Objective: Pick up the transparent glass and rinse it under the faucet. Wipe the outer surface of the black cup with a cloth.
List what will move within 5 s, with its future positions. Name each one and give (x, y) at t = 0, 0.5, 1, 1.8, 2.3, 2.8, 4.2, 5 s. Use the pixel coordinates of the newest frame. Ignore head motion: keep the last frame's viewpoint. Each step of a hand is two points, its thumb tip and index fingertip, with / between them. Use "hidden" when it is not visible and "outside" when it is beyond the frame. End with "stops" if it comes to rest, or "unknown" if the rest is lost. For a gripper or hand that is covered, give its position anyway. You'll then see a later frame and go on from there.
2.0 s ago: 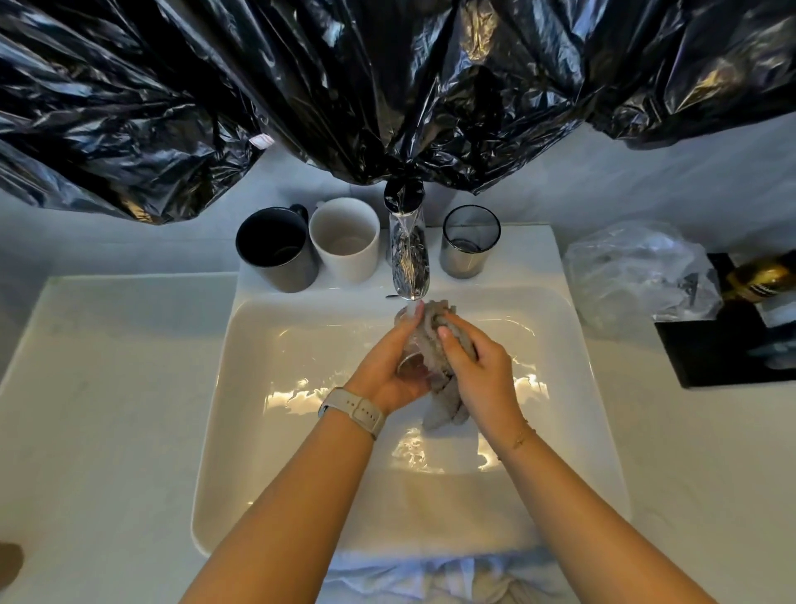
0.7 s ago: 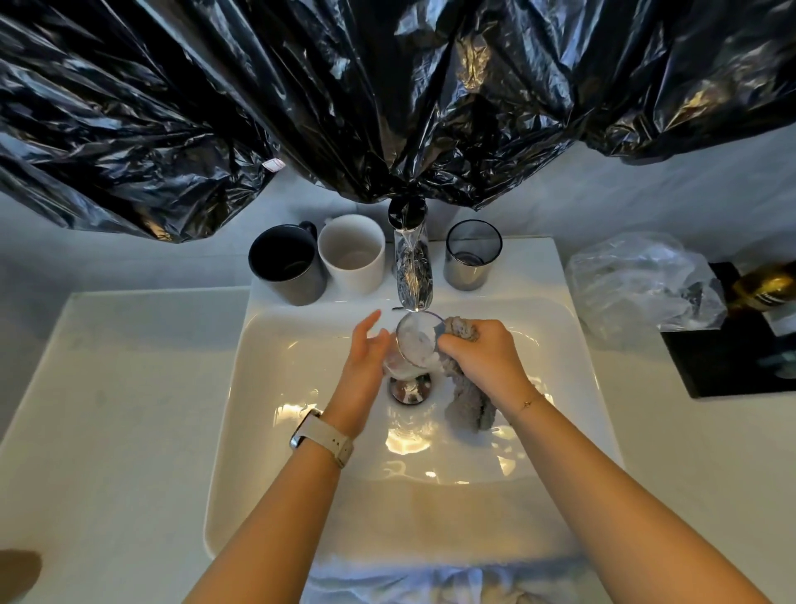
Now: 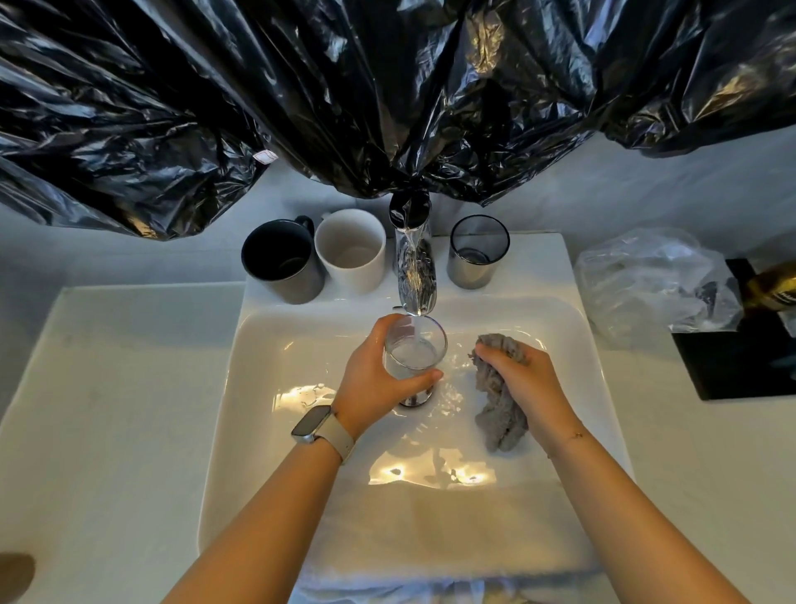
clear drinking glass: (414, 346) (370, 410) (532, 312) (549, 239) (544, 245) stops
grey cloth: (500, 394) (531, 417) (600, 434) (601, 414) (541, 422) (513, 405) (473, 431) (414, 429)
chrome faucet lever: (409, 209) (409, 209) (409, 209) (409, 209) (410, 212) (409, 226) stops
left hand: (441, 373)/(411, 321) (422, 406)/(381, 393) (583, 342)/(533, 293) (578, 266)/(562, 202) (415, 267)/(396, 204) (473, 458)/(441, 381) (449, 457)/(444, 415) (423, 426)/(434, 403)
right hand: (479, 344)/(476, 348) (512, 364)/(509, 370) (606, 374)/(600, 381) (588, 364)/(584, 385) (524, 373)/(519, 379) (546, 345)/(513, 331) (458, 396)/(462, 385) (431, 514)/(470, 349)

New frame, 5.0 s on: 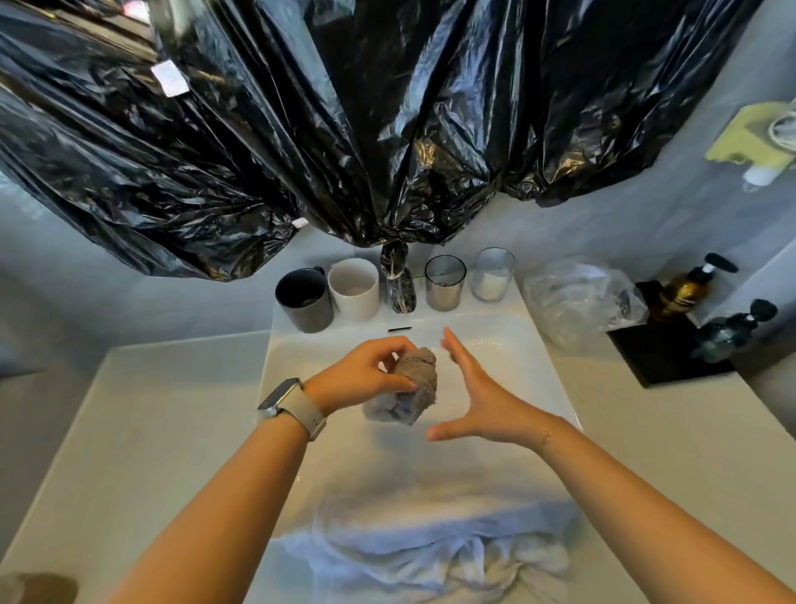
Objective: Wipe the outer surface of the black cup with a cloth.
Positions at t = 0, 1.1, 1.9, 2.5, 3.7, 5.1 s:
grey cloth: (408, 386) (381, 399) (384, 404) (385, 409) (412, 387) (392, 409)
left hand: (414, 382)/(420, 367) (379, 408)/(377, 406) (381, 433)/(378, 408) (402, 448)/(374, 442) (367, 411)/(365, 413) (368, 374)/(359, 387)
right hand: (424, 436)/(441, 332) (390, 406)/(392, 407) (398, 410)/(395, 406) (401, 394)/(394, 390) (408, 363)/(395, 385) (400, 439)/(415, 423)

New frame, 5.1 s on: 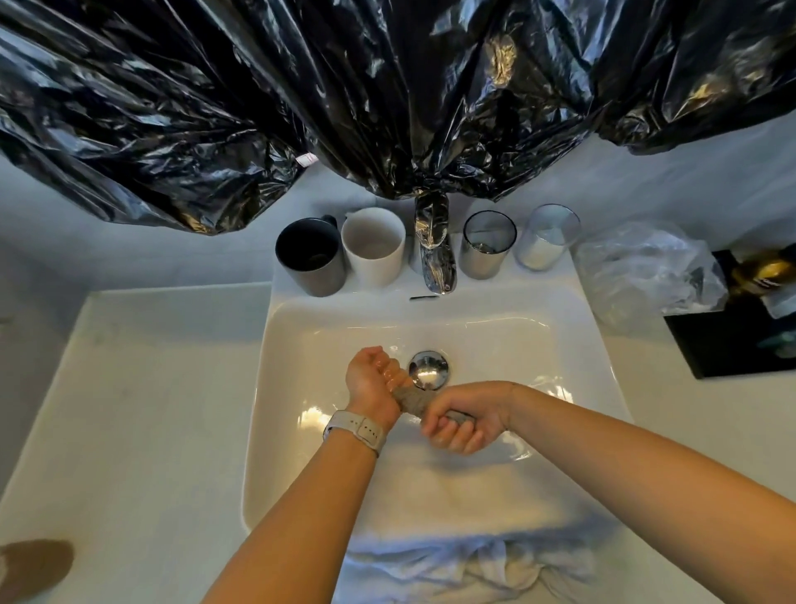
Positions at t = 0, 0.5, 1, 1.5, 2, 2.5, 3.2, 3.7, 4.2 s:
grey cloth: (415, 400) (408, 398) (426, 449) (444, 472) (348, 432) (382, 453) (428, 392) (426, 376) (440, 379)
black mug: (311, 255) (311, 255) (311, 255) (311, 255) (311, 255) (311, 255) (311, 255) (311, 252) (306, 327)
left hand: (387, 353)/(377, 372) (389, 351)/(390, 350) (403, 425)/(394, 437) (435, 482)/(420, 471) (346, 350)/(364, 398) (394, 344)/(368, 380) (352, 282)/(350, 296) (348, 277)/(285, 235) (334, 351)/(291, 287)
right hand: (422, 433)/(443, 422) (414, 408)/(418, 396) (455, 444)/(460, 445) (458, 440)/(464, 435) (521, 434)/(498, 425) (430, 409)/(446, 443) (446, 344)/(418, 353) (445, 396)/(418, 359) (458, 410)/(423, 368)

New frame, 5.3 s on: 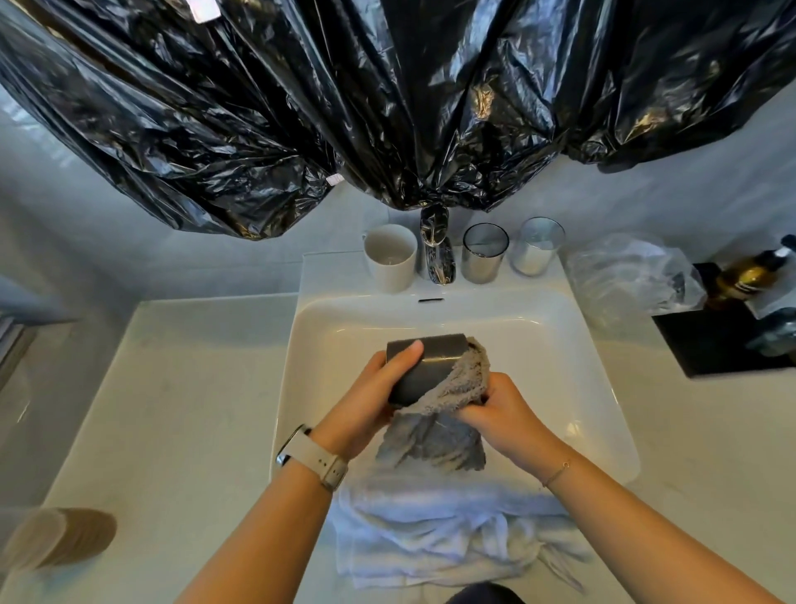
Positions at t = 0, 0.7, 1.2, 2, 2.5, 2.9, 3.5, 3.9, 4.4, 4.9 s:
grey cloth: (442, 411) (481, 392) (441, 406) (467, 404) (468, 422) (461, 426) (461, 438) (473, 414) (443, 413) (461, 405)
black mug: (427, 369) (414, 356) (426, 368) (447, 375) (440, 379) (457, 386) (444, 403) (440, 394) (424, 388) (427, 390)
left hand: (425, 346)/(435, 350) (418, 326)/(398, 327) (382, 330)/(410, 329) (410, 316)/(453, 352) (434, 369)/(434, 343) (420, 354)/(436, 365) (418, 362)/(448, 384) (425, 371)/(428, 378) (401, 369)/(429, 390) (409, 382)/(418, 387)
right hand: (434, 401)/(425, 379) (466, 414)/(468, 393) (412, 414)/(403, 372) (422, 424)/(424, 388) (444, 392)/(429, 379) (424, 424)/(431, 424) (424, 457)/(417, 432) (448, 362)/(436, 371) (424, 420)/(426, 424) (466, 357)/(445, 369)

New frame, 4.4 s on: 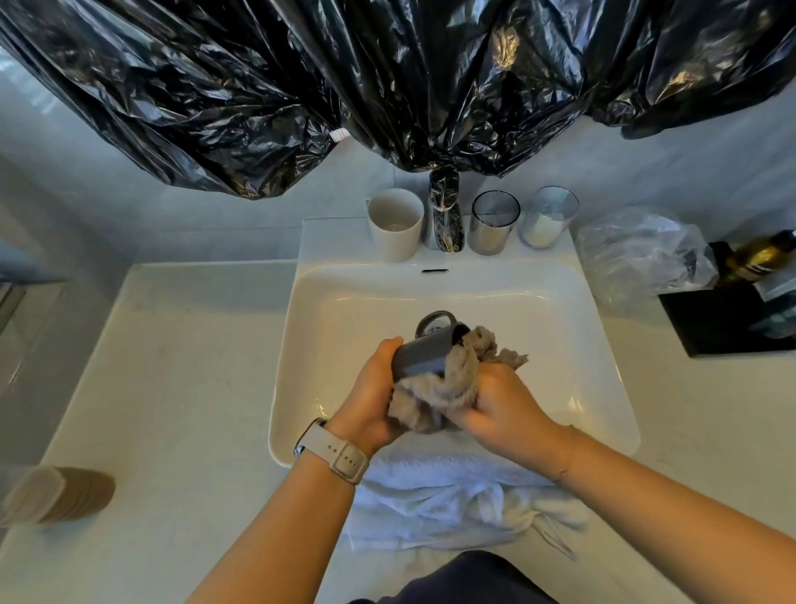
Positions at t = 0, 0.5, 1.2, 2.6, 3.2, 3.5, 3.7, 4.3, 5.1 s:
grey cloth: (448, 384) (466, 376) (523, 361) (466, 377) (478, 404) (488, 399) (487, 409) (467, 346) (450, 396)
black mug: (428, 359) (432, 360) (418, 367) (452, 417) (422, 419) (438, 414) (432, 416) (426, 391) (433, 381)
left hand: (404, 338)/(433, 361) (414, 352)/(422, 358) (375, 333)/(399, 344) (429, 360)/(432, 379) (413, 355)/(420, 383) (422, 357)/(441, 385) (417, 361)/(436, 386) (410, 363)/(449, 380) (397, 345)/(430, 357)
right hand: (429, 390)/(430, 394) (473, 328)/(451, 340) (498, 352)/(497, 344) (440, 336)/(432, 352) (449, 379)/(438, 375) (464, 345)/(441, 357) (468, 358)/(444, 368) (494, 407)/(486, 410) (421, 363)/(416, 367)

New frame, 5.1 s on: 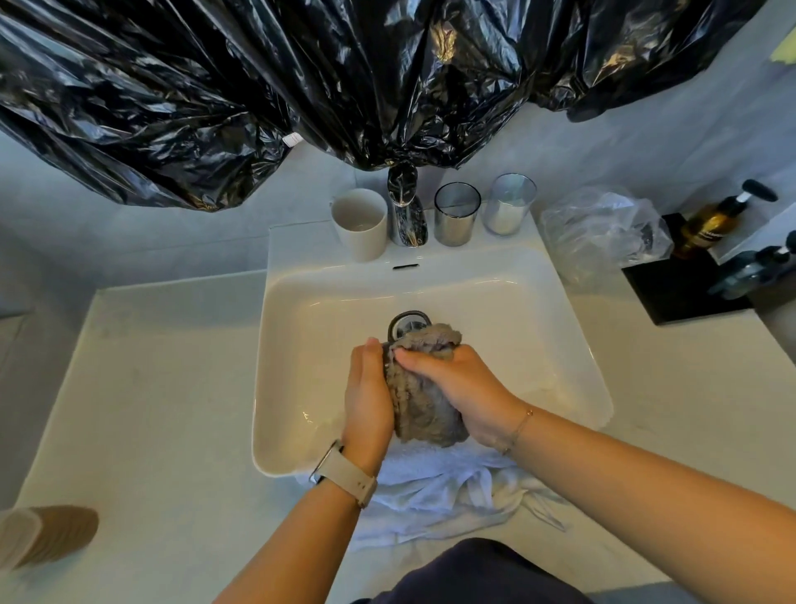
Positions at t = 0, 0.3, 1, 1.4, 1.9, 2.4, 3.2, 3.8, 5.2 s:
grey cloth: (425, 386) (440, 376) (433, 359) (458, 337) (439, 343) (432, 346) (432, 346) (442, 372) (459, 352)
black mug: (410, 374) (402, 388) (400, 366) (424, 363) (402, 376) (395, 342) (397, 338) (401, 358) (419, 330)
left hand: (371, 343)/(406, 351) (405, 366)/(425, 386) (393, 356)/(423, 361) (396, 343)/(420, 349) (383, 324)/(412, 332) (365, 327)/(392, 324) (391, 332)/(400, 337) (375, 345)/(396, 344) (387, 309)/(405, 316)
right hand: (393, 357)/(390, 362) (399, 430)/(411, 425) (408, 354)/(420, 369) (444, 302)/(435, 315) (412, 306)/(399, 315) (423, 314)/(402, 316) (420, 294)/(401, 317) (427, 356)/(417, 345) (419, 354)/(424, 334)

